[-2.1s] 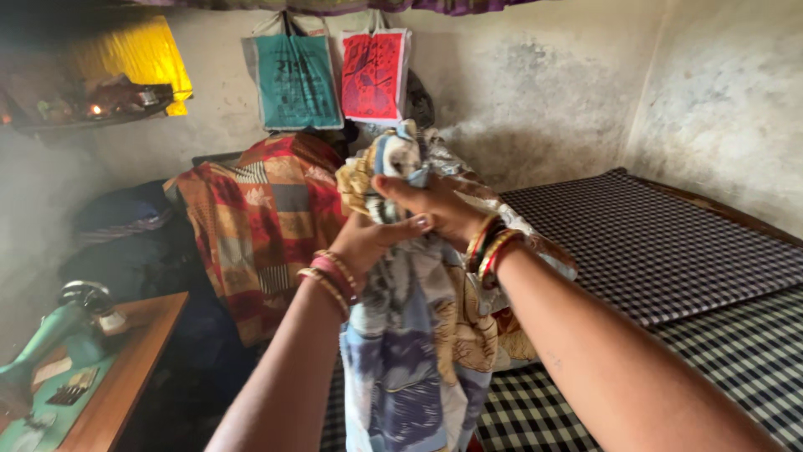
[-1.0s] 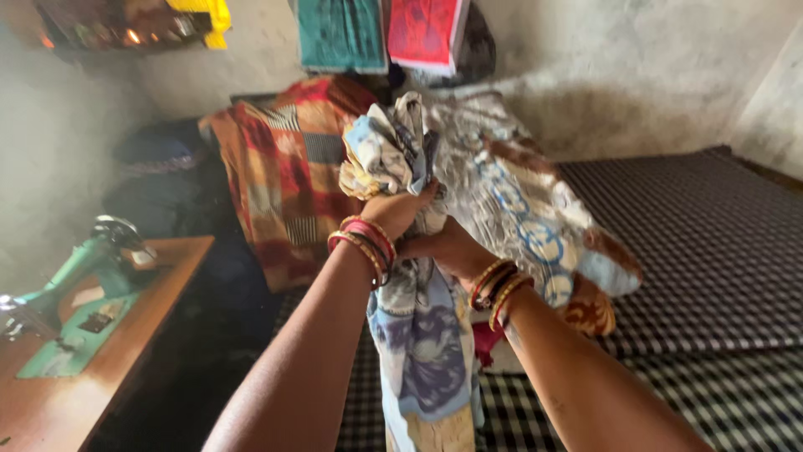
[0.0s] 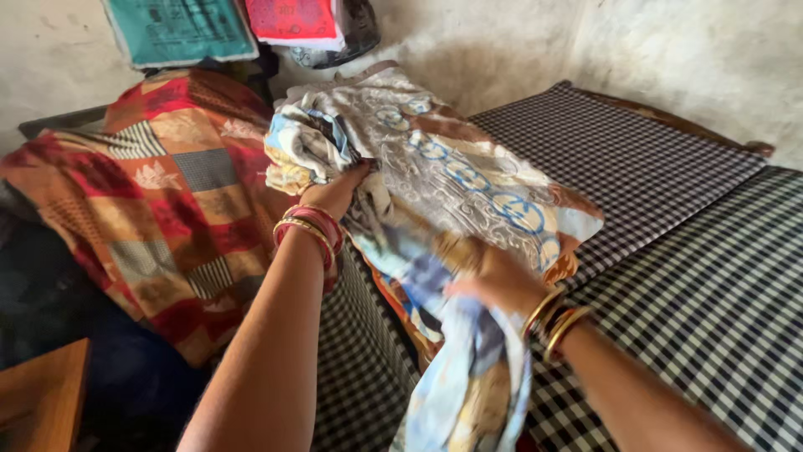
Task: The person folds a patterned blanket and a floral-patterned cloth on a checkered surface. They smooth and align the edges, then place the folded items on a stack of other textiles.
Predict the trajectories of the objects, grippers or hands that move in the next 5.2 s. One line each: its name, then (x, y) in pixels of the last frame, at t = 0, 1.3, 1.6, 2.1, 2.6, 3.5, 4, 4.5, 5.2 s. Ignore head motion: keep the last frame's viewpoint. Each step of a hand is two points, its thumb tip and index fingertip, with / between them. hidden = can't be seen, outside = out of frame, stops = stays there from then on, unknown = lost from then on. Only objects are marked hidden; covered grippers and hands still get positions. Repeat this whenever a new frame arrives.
blue leaf-patterned cloth: (433, 276) (417, 143) (384, 129) (383, 169) (388, 183) (424, 210) (439, 200) (432, 206) (465, 198)
left hand: (362, 166)/(342, 183) (312, 118)/(317, 127) (291, 79)/(286, 91) (315, 145)/(302, 147) (377, 167)/(371, 178) (404, 254)/(369, 250) (469, 255)/(433, 267) (468, 270)/(458, 279) (329, 335)/(317, 341)
right hand: (451, 295)/(448, 257) (376, 56)/(370, 42) (355, 61)/(357, 51) (357, 119)/(376, 123) (398, 169)/(409, 178) (496, 232)/(510, 236) (532, 195)/(536, 207) (511, 232)/(507, 243) (620, 127)/(634, 116)

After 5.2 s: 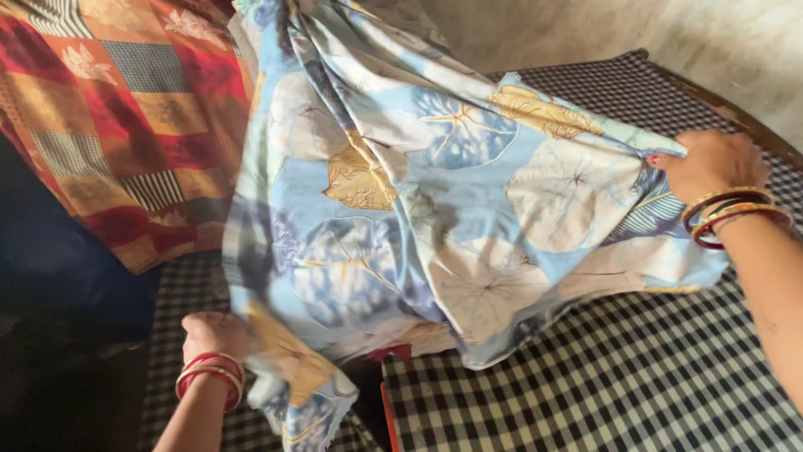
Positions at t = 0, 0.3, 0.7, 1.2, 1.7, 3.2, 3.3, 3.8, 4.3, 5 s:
blue leaf-patterned cloth: (420, 201) (424, 189) (436, 175) (442, 159) (431, 154) (403, 207) (398, 208) (406, 229) (409, 210) (410, 228)
left hand: (228, 318)/(215, 321) (358, 234)/(336, 226) (503, 216)/(487, 188) (561, 109)/(569, 98) (598, 159)/(616, 131) (314, 337)/(285, 326) (310, 352)/(295, 350) (237, 313)/(232, 312) (306, 345)/(307, 336) (440, 346)/(437, 317)
right hand: (647, 159)/(673, 147) (616, 175)/(638, 166) (655, 185)/(669, 189) (676, 246)/(700, 257) (672, 227)/(681, 223) (313, 376)/(343, 347) (296, 378)/(326, 364) (259, 389)/(264, 386) (471, 336)/(477, 334) (513, 336)/(489, 318)

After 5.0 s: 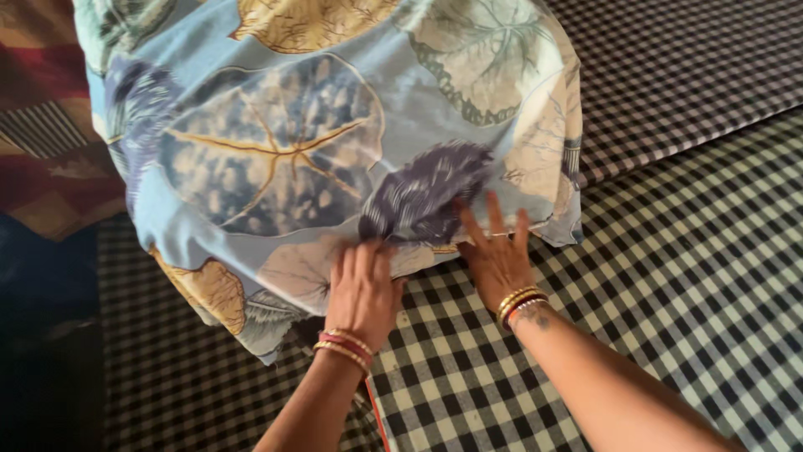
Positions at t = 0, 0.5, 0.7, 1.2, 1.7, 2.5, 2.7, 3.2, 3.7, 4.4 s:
blue leaf-patterned cloth: (339, 138) (335, 145) (332, 153) (334, 141) (343, 153) (345, 112) (327, 63) (308, 43) (339, 19) outside
left hand: (396, 284)/(387, 248) (392, 257)/(393, 250) (386, 285)/(388, 279) (456, 295)/(467, 275) (446, 303)/(466, 261) (469, 214)/(494, 157) (422, 179)/(428, 99) (143, 63)/(83, 2) outside outside
right hand: (488, 259)/(457, 242) (504, 283)/(492, 288) (481, 292)/(482, 295) (573, 234)/(583, 217) (608, 182)/(615, 175) (572, 118)/(590, 106) (540, 96)/(558, 72) (298, 20)/outside (221, 16)/outside outside

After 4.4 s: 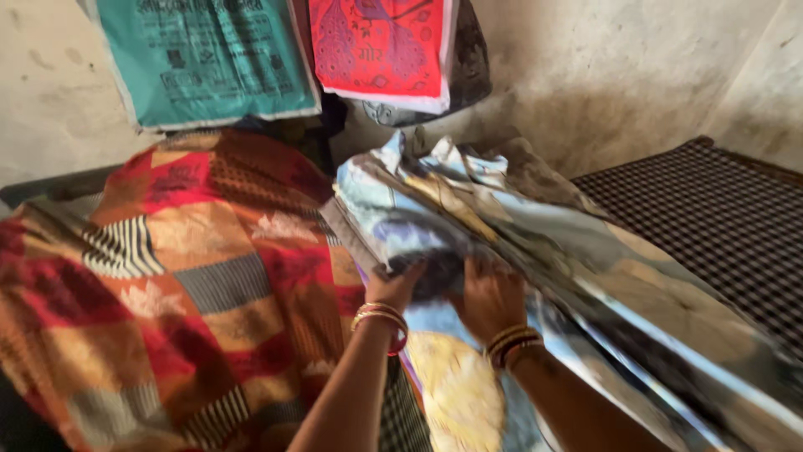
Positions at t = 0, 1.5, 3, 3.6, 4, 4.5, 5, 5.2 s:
blue leaf-patterned cloth: (552, 314) (449, 221) (479, 238) (546, 278) (516, 255) (486, 225) (496, 238) (519, 248)
left hand: (423, 263)/(404, 265) (374, 159)/(366, 143) (387, 197)/(360, 176) (424, 239)/(384, 214) (375, 212)/(361, 186) (356, 191)/(350, 167) (391, 208)/(347, 192) (447, 260)/(394, 239)
right hand: (448, 295)/(472, 253) (521, 137)/(531, 120) (519, 204)/(528, 187) (471, 258)/(499, 235) (445, 222)/(446, 209) (409, 183)/(419, 179) (423, 207)/(434, 194) (471, 264)/(474, 234)

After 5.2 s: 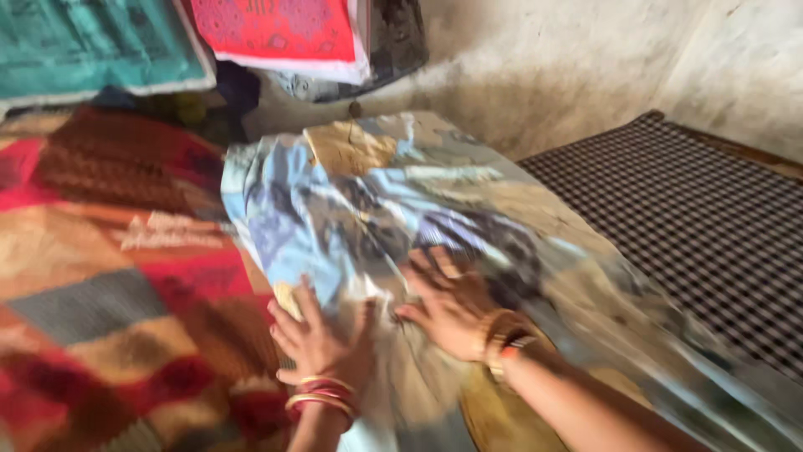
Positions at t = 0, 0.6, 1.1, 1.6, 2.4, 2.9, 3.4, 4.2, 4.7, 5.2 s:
blue leaf-patterned cloth: (464, 282) (465, 315) (518, 390) outside outside outside outside outside outside outside
left hand: (373, 304)/(303, 279) (399, 359)/(325, 325) (403, 395)/(346, 351) outside outside outside outside outside outside outside
right hand: (402, 310)/(407, 266) (635, 313)/(628, 312) (717, 367)/(710, 315) outside outside outside outside outside outside outside

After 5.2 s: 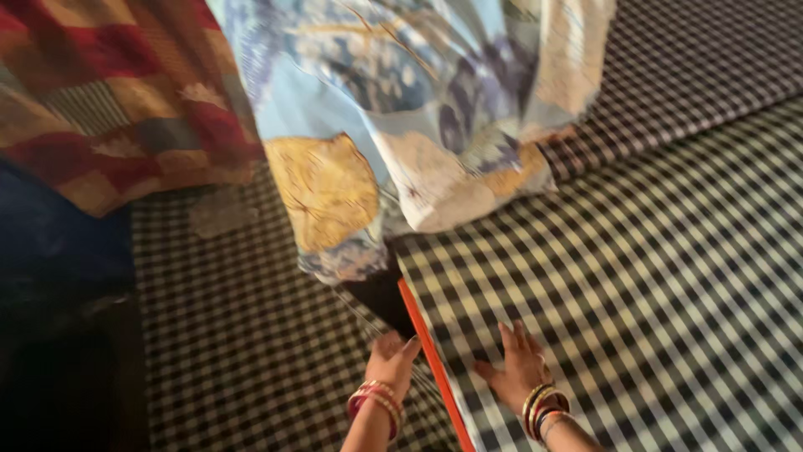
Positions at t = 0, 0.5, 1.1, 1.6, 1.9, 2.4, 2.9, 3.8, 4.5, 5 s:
green-black checkered mattress: (627, 295) (691, 309) (744, 308) (719, 315) (676, 345) (712, 405) (712, 405) (712, 405) hidden hidden
green-black checkered mattress: (245, 333) (245, 333) (245, 333) (245, 333) (245, 333) (245, 333) (245, 333) (245, 333) outside outside
left hand: (415, 340)/(398, 340) (472, 307)/(453, 290) (437, 333)/(399, 325) (467, 352)/(464, 305) (457, 430)/(440, 380) outside outside outside outside outside
right hand: (475, 366)/(506, 323) outside/(540, 397) outside/(556, 429) outside/(553, 424) outside/(561, 432) outside outside outside outside outside

